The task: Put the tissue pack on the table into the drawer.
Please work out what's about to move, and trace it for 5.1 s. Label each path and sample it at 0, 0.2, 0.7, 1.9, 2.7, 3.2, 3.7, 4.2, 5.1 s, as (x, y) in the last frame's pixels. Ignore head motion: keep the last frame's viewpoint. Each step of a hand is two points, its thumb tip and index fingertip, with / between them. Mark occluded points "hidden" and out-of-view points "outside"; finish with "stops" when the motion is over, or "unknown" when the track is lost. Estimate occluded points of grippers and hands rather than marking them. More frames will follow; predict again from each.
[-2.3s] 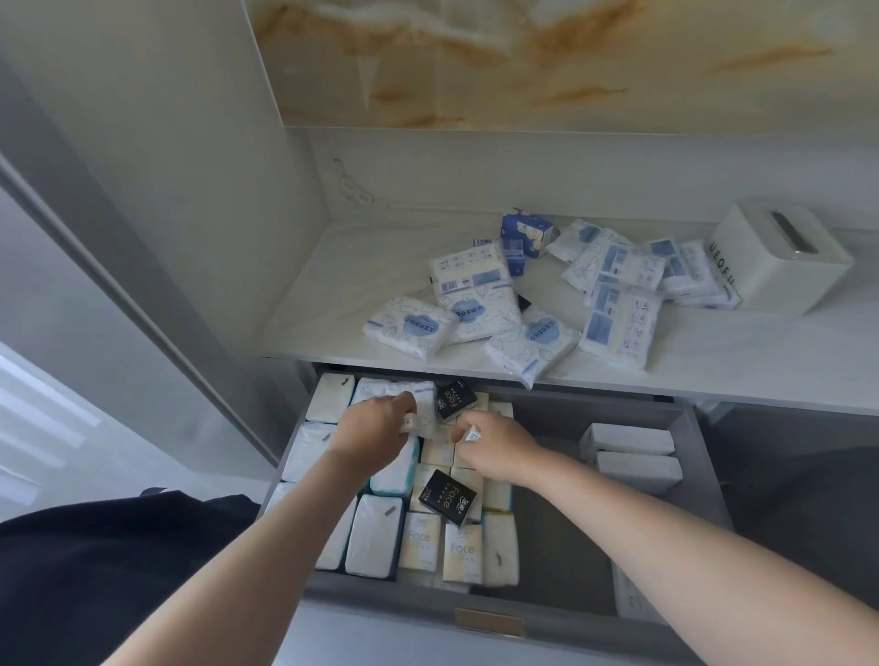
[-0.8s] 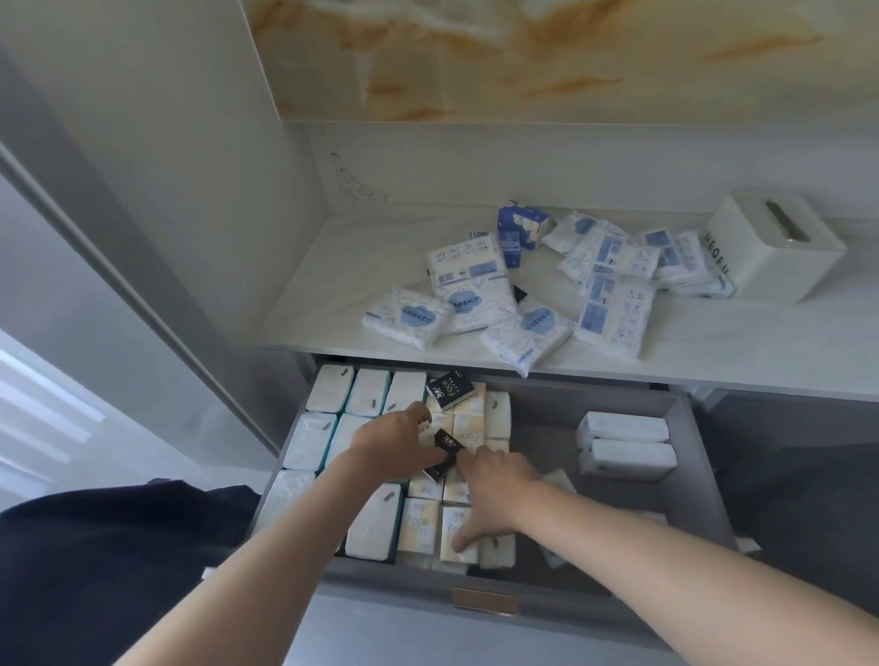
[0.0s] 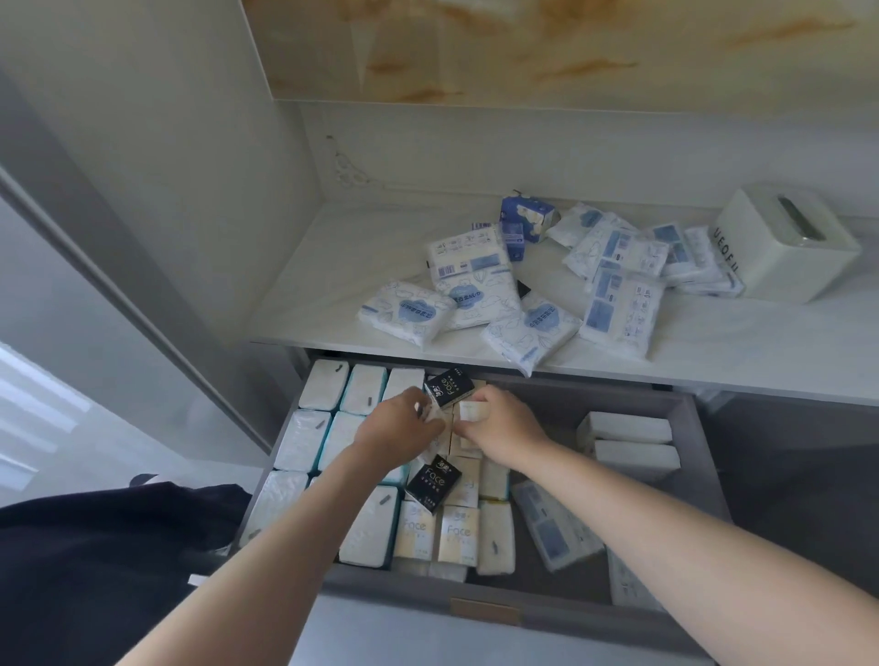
black Face pocket tissue pack: (448, 386) (448, 386) (436, 391) hidden (381, 441) (381, 441) (381, 441) hidden hidden
black Face pocket tissue pack: (522, 288) (522, 288) (522, 288) (522, 288) (522, 288) (506, 275) (466, 361) (472, 447) (476, 412)
yellow pocket tissue pack: (431, 409) (434, 430) stops
yellow pocket tissue pack: (471, 413) (466, 416) (465, 430) stops
white tissue pack with blue cloud: (407, 312) (407, 312) (407, 312) (407, 312) (343, 310) stops
white tissue pack with blue cloud: (478, 298) (478, 298) (478, 298) (478, 298) (417, 276) (407, 286) stops
white tissue pack with blue cloud: (530, 331) (530, 331) (530, 331) (530, 331) (533, 317) (553, 308) stops
left hand: (441, 417)/(427, 408) (427, 415)/(421, 408) (433, 454)/(434, 423) (396, 396)/(410, 374) (405, 305)/(418, 277) (473, 280)/(471, 250) (435, 363)/(446, 356) (424, 434)/(426, 404) (442, 409)/(449, 384)
right hand: (448, 424)/(468, 400) (454, 420)/(472, 394) (470, 396)/(430, 371) (472, 408)/(461, 397) (528, 311)/(539, 278) (497, 303)/(500, 267) (461, 387)/(454, 345) (466, 475)/(458, 425) (471, 435)/(472, 385)

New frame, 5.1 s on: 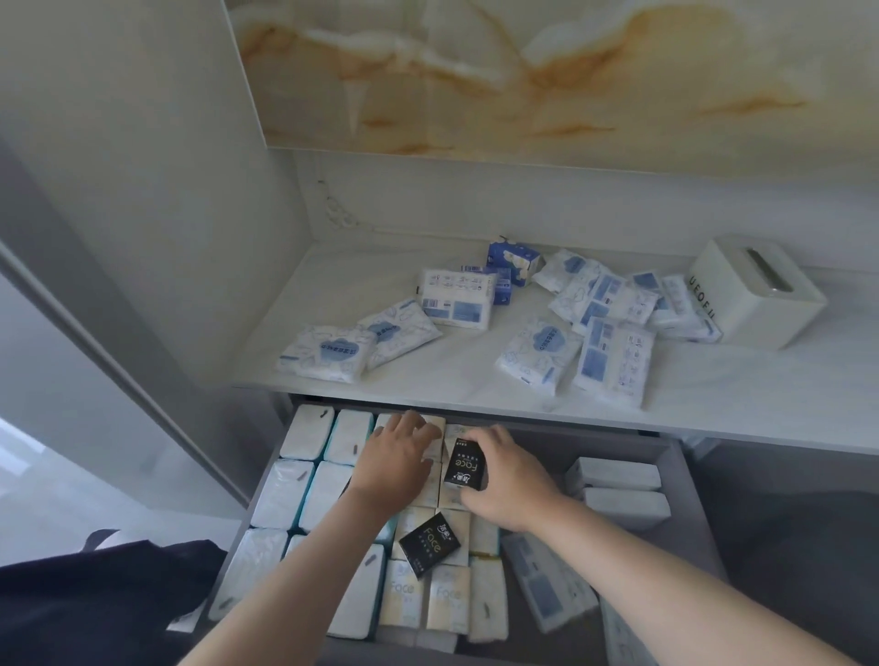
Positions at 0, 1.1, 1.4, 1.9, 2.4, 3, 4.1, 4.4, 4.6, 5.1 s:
black Face pocket tissue pack: hidden (375, 489) (370, 502) (375, 504) (417, 522) (415, 521) hidden hidden hidden hidden
black Face pocket tissue pack: (466, 464) (449, 484) (429, 486) (414, 511) (445, 581) (448, 599) hidden hidden hidden hidden
white tissue pack with blue labels: (614, 360) (614, 360) (614, 360) (614, 360) (614, 360) (614, 360) (615, 361) (572, 359) (553, 342) (513, 357)
white tissue pack with blue labels: (622, 299) (622, 299) (622, 299) (622, 299) (622, 299) (622, 299) (622, 299) (594, 274) (569, 271) (549, 257)
left hand: (430, 459)/(437, 432) (364, 515)/(386, 472) (365, 530)/(385, 473) (384, 536)/(385, 486) (419, 559)/(433, 509) (425, 549)/(423, 500) (605, 359)/(605, 309) (587, 363)/(606, 284) (562, 346)/(569, 277) (593, 326)/(575, 275)
right hand: (460, 488)/(461, 434) (440, 510)/(446, 452) (424, 510)/(439, 482) (415, 532)/(418, 505) (446, 609)/(445, 541) (467, 542)/(453, 517) (623, 366)/(635, 292) (578, 350)/(586, 289) (568, 322)/(560, 284) (664, 320)/(641, 290)

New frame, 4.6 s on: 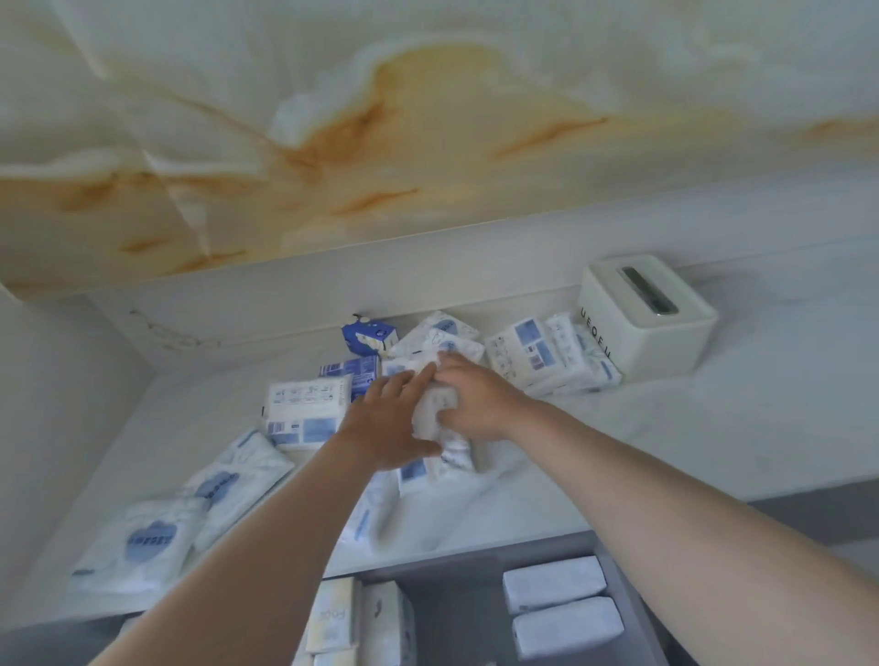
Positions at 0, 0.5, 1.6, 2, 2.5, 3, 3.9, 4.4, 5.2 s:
black Face pocket tissue pack: hidden hidden hidden (242, 399) (242, 399) (242, 399) (242, 399) (223, 405) (185, 418)
yellow pocket tissue packs: hidden hidden hidden hidden (429, 329) (426, 330) (316, 369) (304, 397) (290, 410)
white tissue pack with blue labels: (306, 412) (306, 412) (306, 412) (306, 412) (306, 412) (306, 412) (306, 412) (284, 417) (274, 427)
white tissue pack with blue labels: (434, 439) (382, 475) stops
white tissue pack with blue labels: (407, 368) (334, 417) stops
white tissue pack with blue cloud: (455, 347) (446, 357) (432, 371) (452, 399) stops
white tissue pack with blue cloud: (433, 331) (433, 331) (433, 331) (427, 340) (456, 342) (502, 328) stops
left hand: (441, 445)/(430, 359) (476, 406)/(444, 349) (428, 396)/(431, 384) (341, 393)/(330, 377) (362, 369)/(360, 344) (433, 373)/(429, 352) (308, 364)/(317, 359) (236, 416)/(258, 388) (179, 437)/(172, 405)
right hand: (440, 415)/(425, 367) (555, 376)/(524, 344) (454, 348)/(438, 335) (461, 343)/(421, 329) (472, 343)/(445, 331) (444, 354)/(426, 323) (337, 389)/(309, 346) (318, 409)/(294, 371) (313, 424)/(290, 378)

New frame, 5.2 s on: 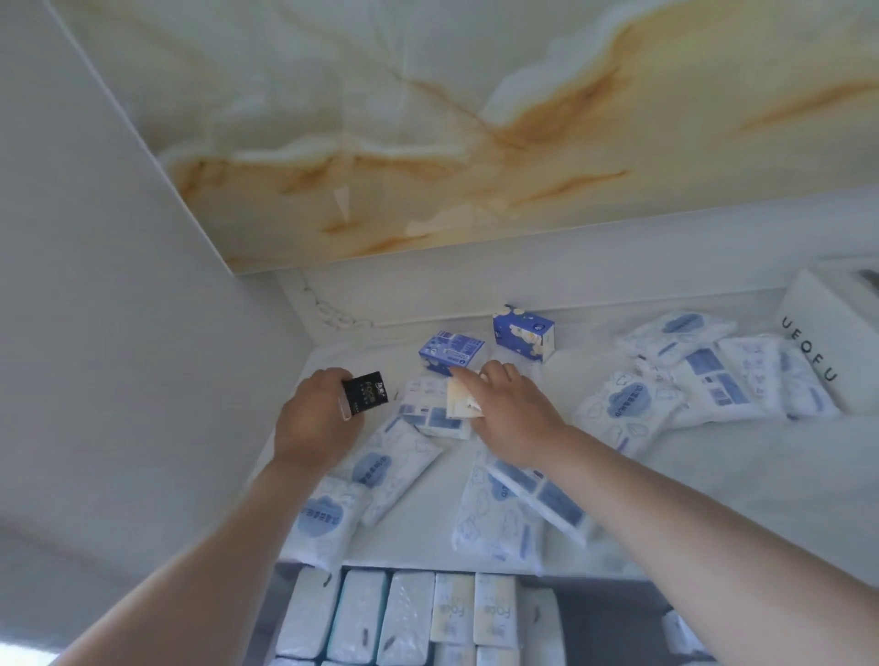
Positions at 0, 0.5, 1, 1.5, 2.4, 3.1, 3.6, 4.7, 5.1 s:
black Face pocket tissue pack: (364, 393) (405, 633) outside outside outside outside stops
yellow pocket tissue packs: (463, 398) (451, 631) outside outside hidden outside stops
left hand: (356, 410)/(350, 379) outside/(382, 621) outside outside outside outside/(443, 661) outside/(458, 604) outside/(494, 641) outside/(562, 662)
right hand: (476, 414)/(456, 365) outside/(447, 579) outside/(521, 665) outside outside outside/(501, 649) outside/(495, 611) outside/(514, 650) outside

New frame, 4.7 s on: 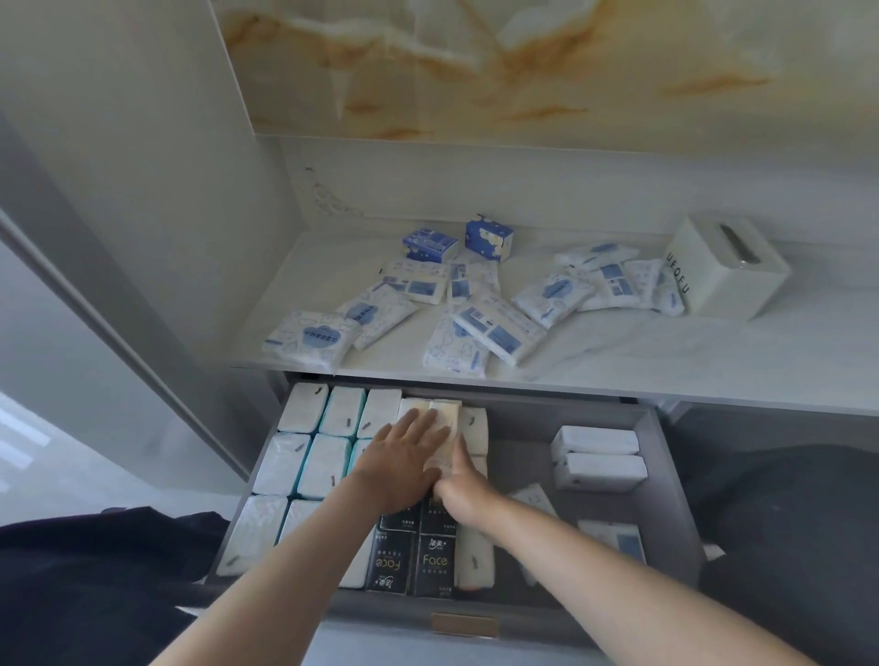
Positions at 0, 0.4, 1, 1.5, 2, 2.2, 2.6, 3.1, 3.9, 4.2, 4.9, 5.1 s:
white and blue flat tissue pack: (536, 515) (536, 515) (549, 538) (552, 513) (543, 465) (539, 453) (539, 437) (526, 421) (526, 418) (516, 416) stops
white and blue flat tissue pack: (614, 541) (614, 541) (614, 541) (605, 546) (556, 503) (549, 473) (537, 463) (531, 441) (524, 440) (519, 440) stops
left hand: (438, 463)/(446, 419) (479, 448)/(490, 426) (520, 514)/(529, 481) (535, 492)/(542, 482) (520, 456)/(538, 445) (542, 479)/(540, 448) (514, 442)/(535, 419) (491, 454)/(503, 429) (500, 433)/(508, 404) (510, 474)/(521, 430) (483, 277)/(484, 269) (462, 258)/(461, 242)
right hand: (433, 484)/(457, 429) (540, 468)/(523, 459) (589, 518)/(574, 501) (606, 525)/(592, 519) (565, 477)/(549, 445) (556, 463)/(543, 440) (553, 456)/(540, 434) (550, 449)/(551, 426) (543, 451)/(539, 422) (555, 467)/(553, 417) (528, 285)/(515, 278) (512, 270)/(504, 253)

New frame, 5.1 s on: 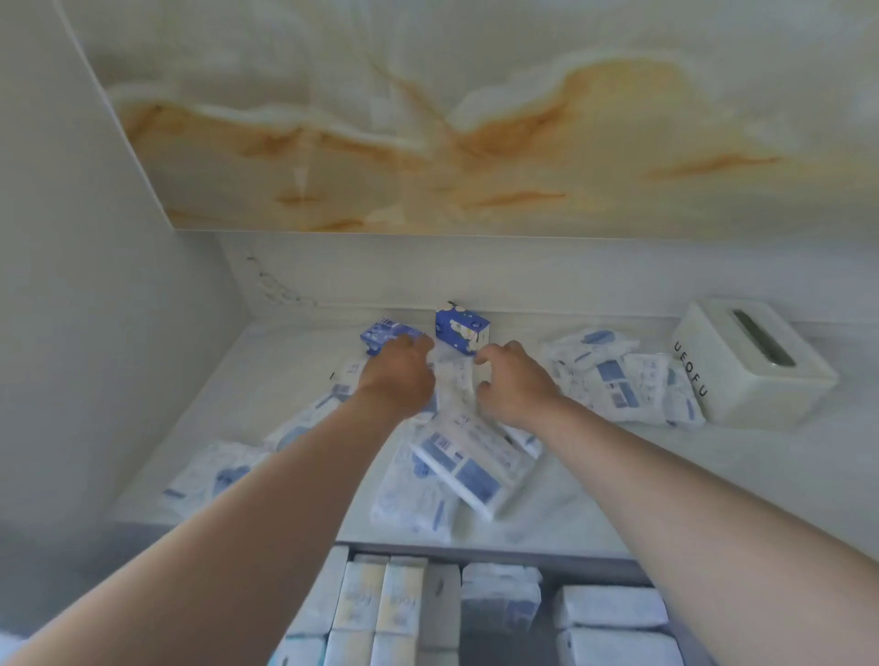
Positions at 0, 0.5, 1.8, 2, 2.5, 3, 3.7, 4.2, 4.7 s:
dark blue tissue pack: (389, 335) (402, 336) outside outside outside outside hidden hidden hidden
blue floral tissue pack: (461, 330) (454, 327) outside outside outside outside outside stops
white tissue pack with blue labels: (472, 460) (472, 460) (472, 460) (472, 460) (472, 460) (472, 460) (472, 460) (472, 460) (460, 485)
left hand: (425, 366)/(426, 344) (416, 350)/(386, 316) outside outside outside outside outside (445, 559)/(457, 532) (398, 516)/(385, 506)
right hand: (487, 382)/(477, 358) (469, 346)/(464, 324) outside/(563, 642) outside outside outside outside (531, 551)/(510, 511) (492, 539)/(465, 475)

